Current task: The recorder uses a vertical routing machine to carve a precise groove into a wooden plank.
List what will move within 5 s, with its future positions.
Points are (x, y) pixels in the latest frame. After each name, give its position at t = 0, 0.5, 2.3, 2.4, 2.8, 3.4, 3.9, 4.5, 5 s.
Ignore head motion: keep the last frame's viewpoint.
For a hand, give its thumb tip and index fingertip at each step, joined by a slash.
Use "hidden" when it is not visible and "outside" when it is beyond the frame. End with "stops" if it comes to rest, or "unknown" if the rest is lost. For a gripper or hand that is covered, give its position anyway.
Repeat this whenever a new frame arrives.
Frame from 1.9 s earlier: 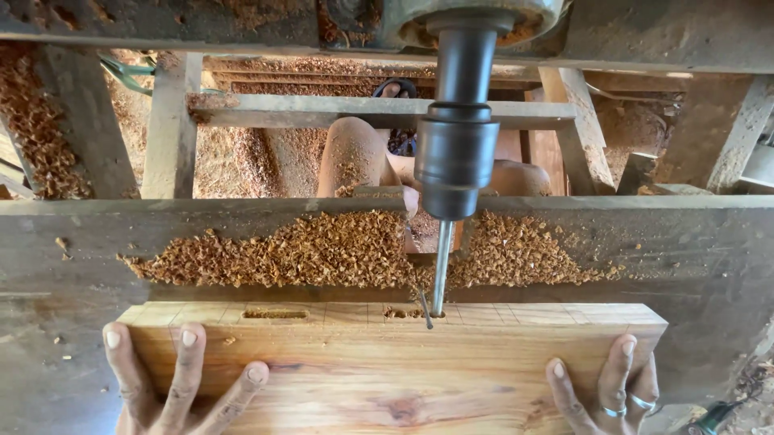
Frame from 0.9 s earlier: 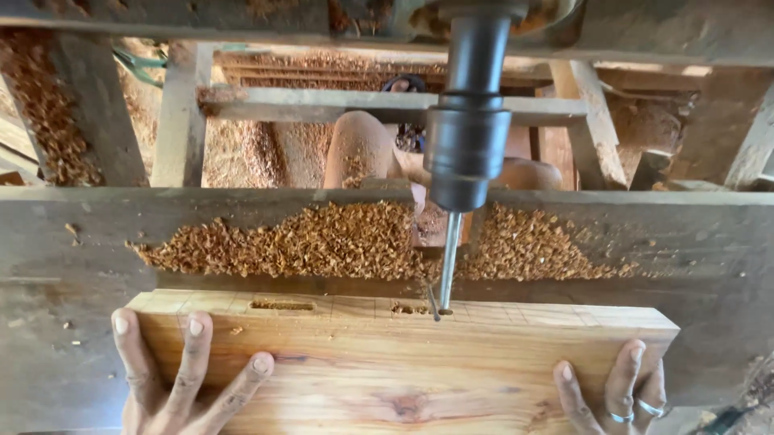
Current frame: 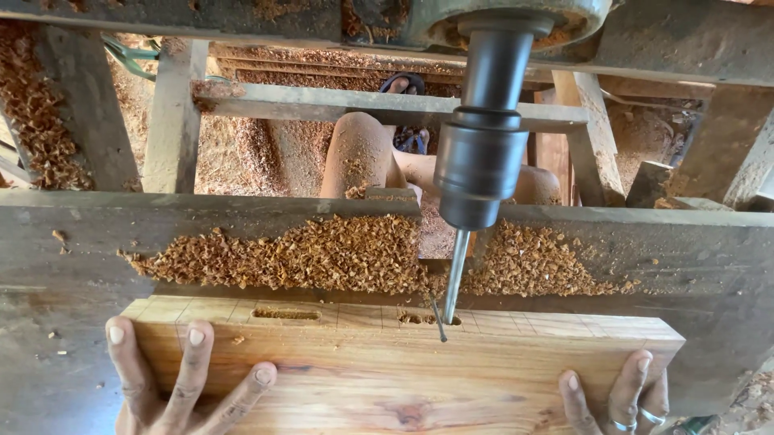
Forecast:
wooden plank with slots: (403, 378) (403, 370) (430, 398) (433, 408) (433, 398) (428, 387) (428, 384) (426, 379) (427, 387)
right hand: (565, 386)/(575, 367) (568, 387)/(577, 361) (531, 429)/(530, 381) outside/(533, 386) (537, 421)/(536, 368) (540, 417)/(538, 360) (535, 426)/(540, 358) (537, 413)/(540, 353) (542, 399)/(536, 359)

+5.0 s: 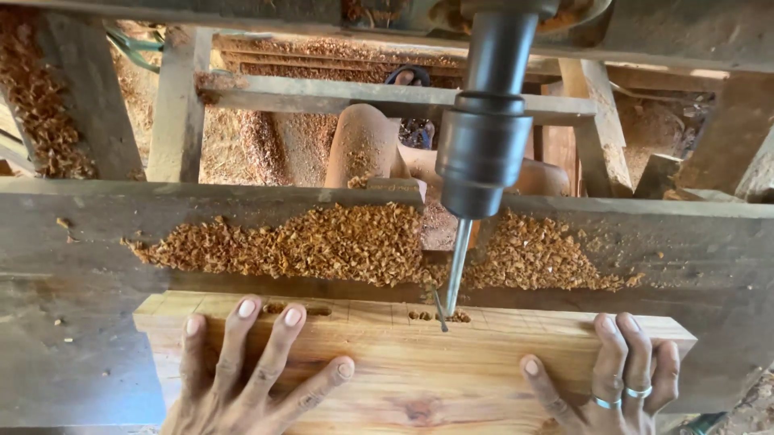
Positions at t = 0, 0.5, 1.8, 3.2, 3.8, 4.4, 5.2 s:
left hand: (334, 427)/(343, 355) (332, 421)/(345, 348) (340, 420)/(355, 356) (343, 423)/(357, 354) (341, 416)/(359, 351) (341, 420)/(356, 353) (341, 406)/(361, 346)
right hand: (531, 388)/(524, 347) (518, 406)/(526, 340) (542, 394)/(534, 350) (540, 382)/(535, 346) (537, 386)/(534, 343) (530, 377)/(535, 343) (539, 389)/(534, 340)

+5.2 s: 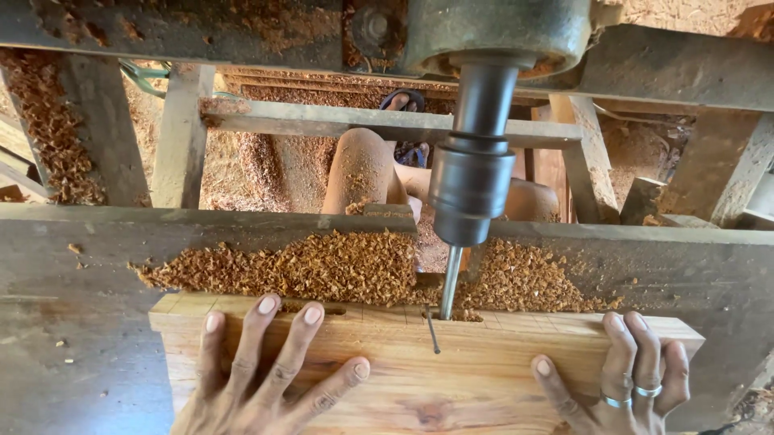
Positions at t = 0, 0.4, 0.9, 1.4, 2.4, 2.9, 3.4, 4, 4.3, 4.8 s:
wooden plank with slots: (426, 379) (417, 385) (417, 381) (432, 380) (434, 386) (442, 381) (438, 384) (445, 383) (438, 371) (407, 371)
left hand: (342, 416)/(362, 356) (341, 434)/(353, 368) outside/(352, 365) outside/(364, 365) outside/(369, 367) (356, 423)/(378, 358) outside/(373, 367) outside/(378, 365) (362, 433)/(375, 361) outside/(351, 356)
right hand: (538, 400)/(533, 350) (535, 395)/(528, 359) (534, 385)/(529, 352) (534, 419)/(539, 357) (545, 411)/(545, 358) (550, 408)/(552, 351) (547, 406)/(543, 357) (545, 418)/(551, 352) (550, 391)/(545, 346) (511, 422)/(529, 349)

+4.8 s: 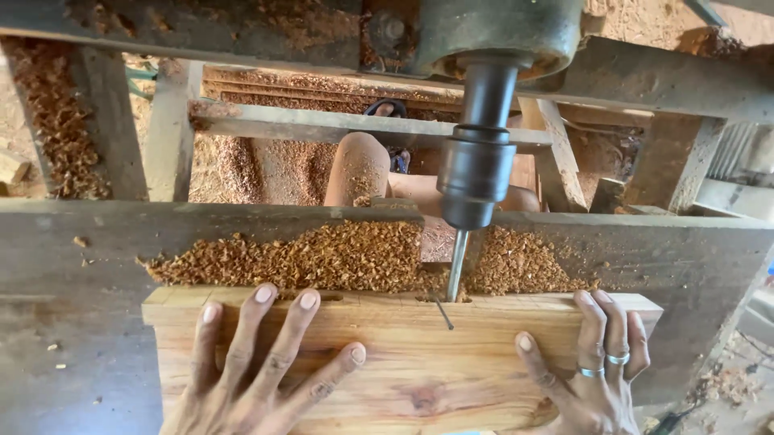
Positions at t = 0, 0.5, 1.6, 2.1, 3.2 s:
wooden plank with slots: (405, 364) (417, 358) (381, 356) (418, 356) (429, 355)
left hand: (349, 434)/(354, 351) (346, 430)/(353, 347) (327, 406)/(329, 336) (378, 404)/(381, 333) (389, 426)/(387, 338)
right hand: (503, 403)/(516, 333) (512, 410)/(519, 329) (500, 373)/(490, 325) (529, 354)/(538, 306) (504, 415)/(528, 323)

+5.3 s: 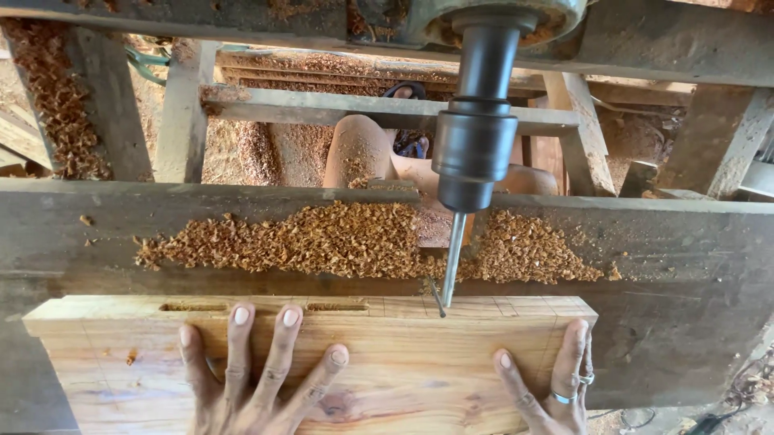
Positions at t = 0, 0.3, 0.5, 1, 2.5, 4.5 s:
left hand: (348, 423)/(340, 347) (347, 426)/(336, 347) (344, 422)/(338, 347) (348, 420)/(337, 342) (359, 399)/(345, 327) (347, 419)/(336, 346)

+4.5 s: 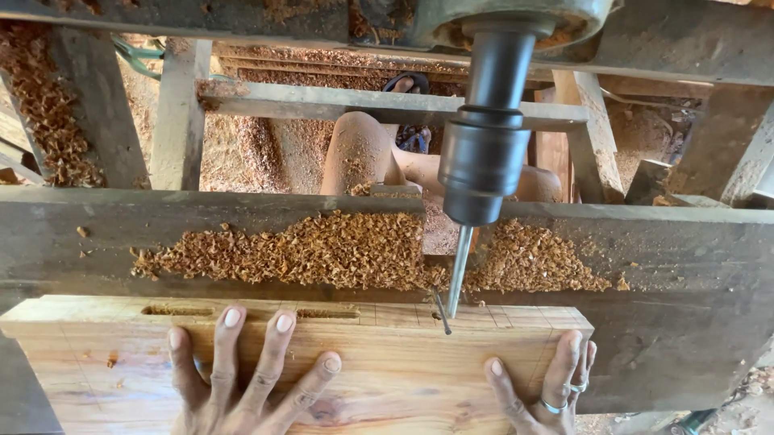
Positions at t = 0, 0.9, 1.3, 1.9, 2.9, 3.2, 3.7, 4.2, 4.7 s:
wooden plank with slots: (302, 375) (294, 370) (296, 367) (292, 393) (285, 387) (284, 389) (282, 381) (281, 376) (285, 393)
left hand: (341, 422)/(330, 350) (343, 412)/(328, 343) (339, 418)/(329, 344) outside/(332, 377) (340, 426)/(332, 363) (339, 426)/(332, 363) (338, 426)/(331, 358) (341, 431)/(330, 358) outside/(327, 379)

